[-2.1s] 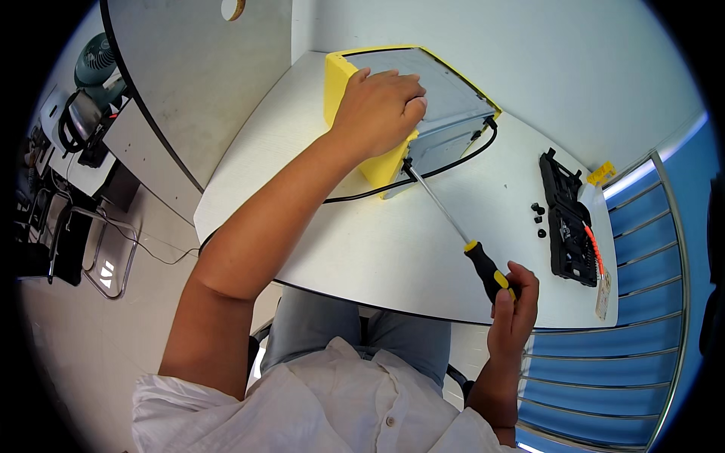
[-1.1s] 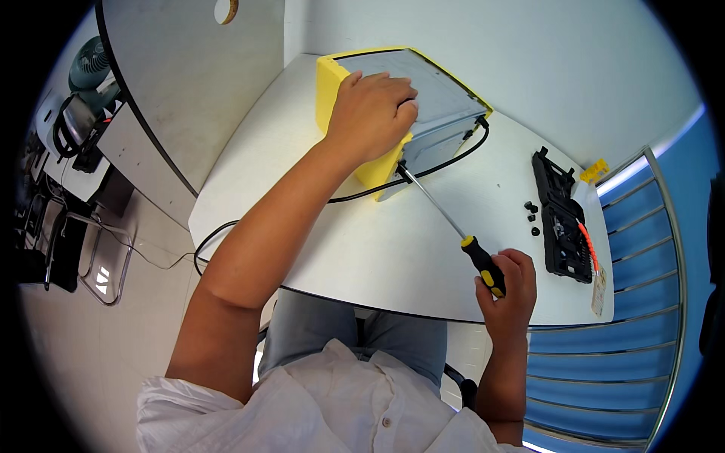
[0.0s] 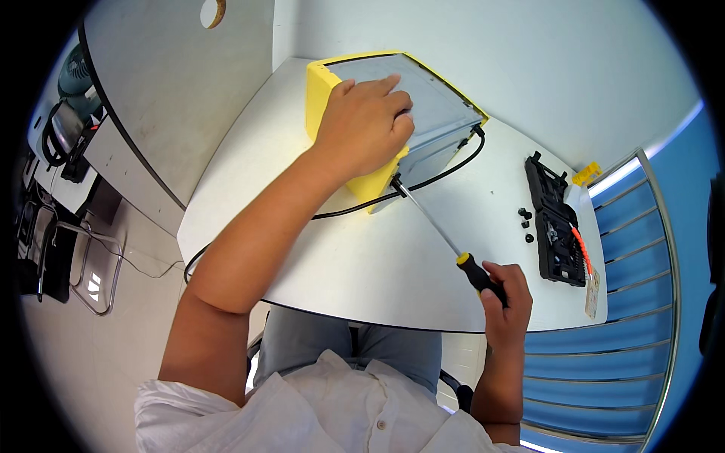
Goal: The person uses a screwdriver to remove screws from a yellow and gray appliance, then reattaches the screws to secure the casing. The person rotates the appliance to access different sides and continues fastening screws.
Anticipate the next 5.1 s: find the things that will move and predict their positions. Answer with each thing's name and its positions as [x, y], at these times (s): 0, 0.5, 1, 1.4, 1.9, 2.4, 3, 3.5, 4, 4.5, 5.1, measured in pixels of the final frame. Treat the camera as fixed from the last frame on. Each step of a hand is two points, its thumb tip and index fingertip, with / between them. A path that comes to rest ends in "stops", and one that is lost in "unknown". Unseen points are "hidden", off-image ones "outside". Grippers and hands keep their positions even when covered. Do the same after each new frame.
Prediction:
black and yellow screwdriver: [463, 259] [462, 259] [457, 265] [459, 264] [455, 264] [454, 267] [447, 271] [445, 273] [444, 275] [447, 278] [474, 285]
left hand: [400, 117]/[400, 108] [404, 122]/[398, 111] [407, 118]/[398, 110] [409, 119]/[398, 109] [408, 118]/[398, 109] [408, 118]/[398, 109] [409, 117]/[398, 110] [408, 116]/[397, 111] [406, 109]/[397, 111] [406, 110]/[397, 111] [404, 135]/[412, 113]
right hand: [477, 293]/[486, 266] [468, 290]/[480, 270] [466, 304]/[473, 272] [464, 298]/[475, 271] [458, 298]/[471, 280] [455, 300]/[468, 277] [448, 302]/[460, 280] [443, 304]/[454, 285] [443, 306]/[452, 288] [446, 308]/[456, 291] [470, 314]/[479, 300]

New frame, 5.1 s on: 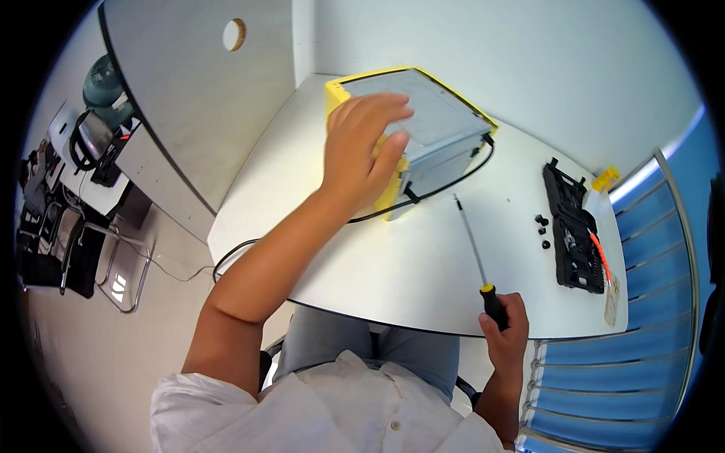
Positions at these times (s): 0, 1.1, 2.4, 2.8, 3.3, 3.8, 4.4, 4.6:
black and yellow screwdriver: [487, 289] [558, 307] [466, 253] stops
small metal screw: [455, 196] hidden [499, 199] stops
left hand: [409, 145]/[416, 125] [493, 198]/[497, 194] [421, 114]/[411, 87] stops
right hand: [482, 318]/[492, 304] [545, 330]/[555, 320] [474, 280]/[483, 262] stops

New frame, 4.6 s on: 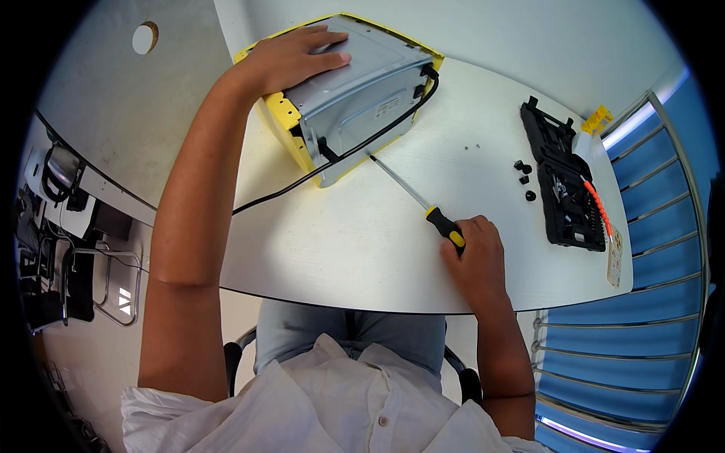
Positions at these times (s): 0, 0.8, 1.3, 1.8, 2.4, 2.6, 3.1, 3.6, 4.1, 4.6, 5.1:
yellow and gray appliance with black power cord: [346, 96] [345, 96] [344, 95] [344, 96] [345, 92] [344, 93] [343, 92] [341, 92] [342, 91] [341, 86] [337, 75]
right hand: [449, 244]/[458, 226] [446, 241]/[459, 229] [448, 239]/[458, 226] [448, 239]/[458, 219] [443, 243]/[453, 222] [444, 241]/[457, 219] [454, 240]/[461, 218] [456, 235]/[461, 214] [455, 232]/[461, 215] [463, 228]/[468, 212] [465, 235]/[468, 216]

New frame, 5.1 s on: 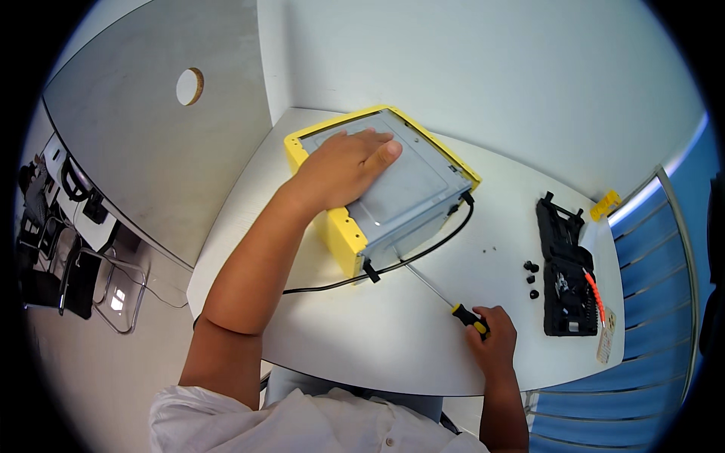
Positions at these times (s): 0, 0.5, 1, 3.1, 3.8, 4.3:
left hand: [396, 145]/[387, 146] [277, 88]/[344, 88] [296, 197]/[322, 148] [327, 233]/[331, 157] [334, 223]/[332, 161] [332, 203]/[332, 161]

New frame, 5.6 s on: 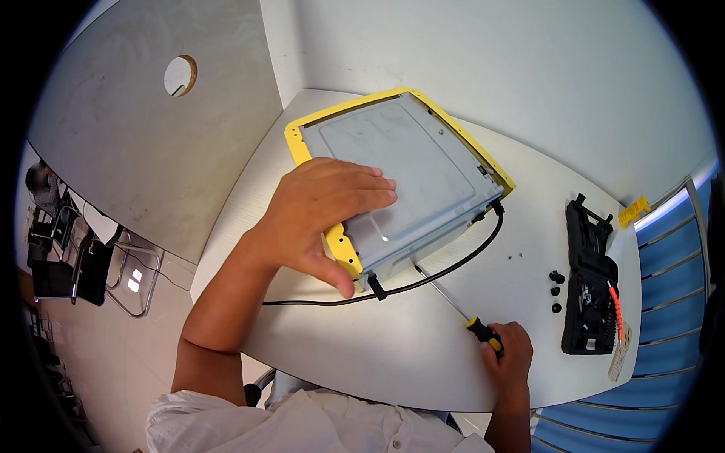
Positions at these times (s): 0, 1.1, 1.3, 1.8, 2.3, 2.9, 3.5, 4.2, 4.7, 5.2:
yellow and gray appliance with black power cord: [398, 187] [402, 211] [400, 214] [392, 220] [390, 218] [391, 215] [391, 214] [389, 216] stops
black and yellow screwdriver: [471, 323] [466, 330] [458, 337] [460, 337] [462, 336] [460, 336] [459, 342] [460, 330] stops
left hand: [354, 311]/[383, 201] [360, 249]/[382, 196] [361, 242]/[381, 193] [364, 226]/[383, 190] [373, 226]/[386, 194] stops
right hand: [484, 346]/[492, 331] [472, 351]/[485, 335] [467, 355]/[479, 342] [465, 350]/[480, 336] [465, 350]/[480, 340] [466, 351]/[481, 340] [466, 352]/[480, 342] [475, 333]/[477, 317] [421, 270]/[428, 265] [423, 259]/[428, 263]

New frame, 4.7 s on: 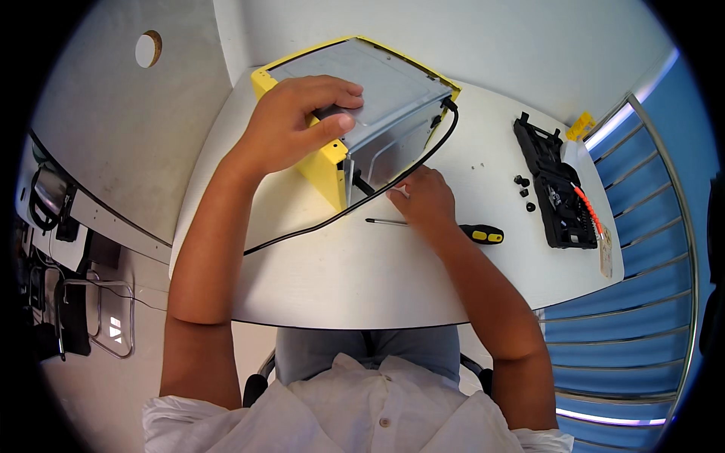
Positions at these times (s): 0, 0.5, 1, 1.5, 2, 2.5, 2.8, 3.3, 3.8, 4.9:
yellow and gray appliance with black power cord: [357, 118] [355, 121] [357, 121] [363, 117] [367, 119] [368, 121] [366, 121] [357, 123] [327, 122] [341, 125]
black and yellow screwdriver: [458, 231] [458, 231] [458, 231] [458, 231] [458, 231] [451, 229] [455, 227] [469, 219] [454, 235] [459, 221]
left hand: [349, 121]/[353, 107] [350, 122]/[353, 105] [351, 121]/[355, 105] [347, 121]/[351, 107] [341, 125]/[351, 106] [297, 126]/[320, 91] [284, 130]/[303, 94] [264, 131]/[272, 115] [226, 106]/[236, 83] [240, 111]/[271, 94]
right hand: [394, 195]/[399, 190] [392, 187]/[398, 190] [394, 189]/[398, 190] [486, 175]/[487, 175] [471, 222]/[473, 206] [462, 247]/[464, 229] [466, 245]/[468, 227] [476, 239]/[478, 225] [466, 250]/[464, 229] [470, 239]/[475, 223]

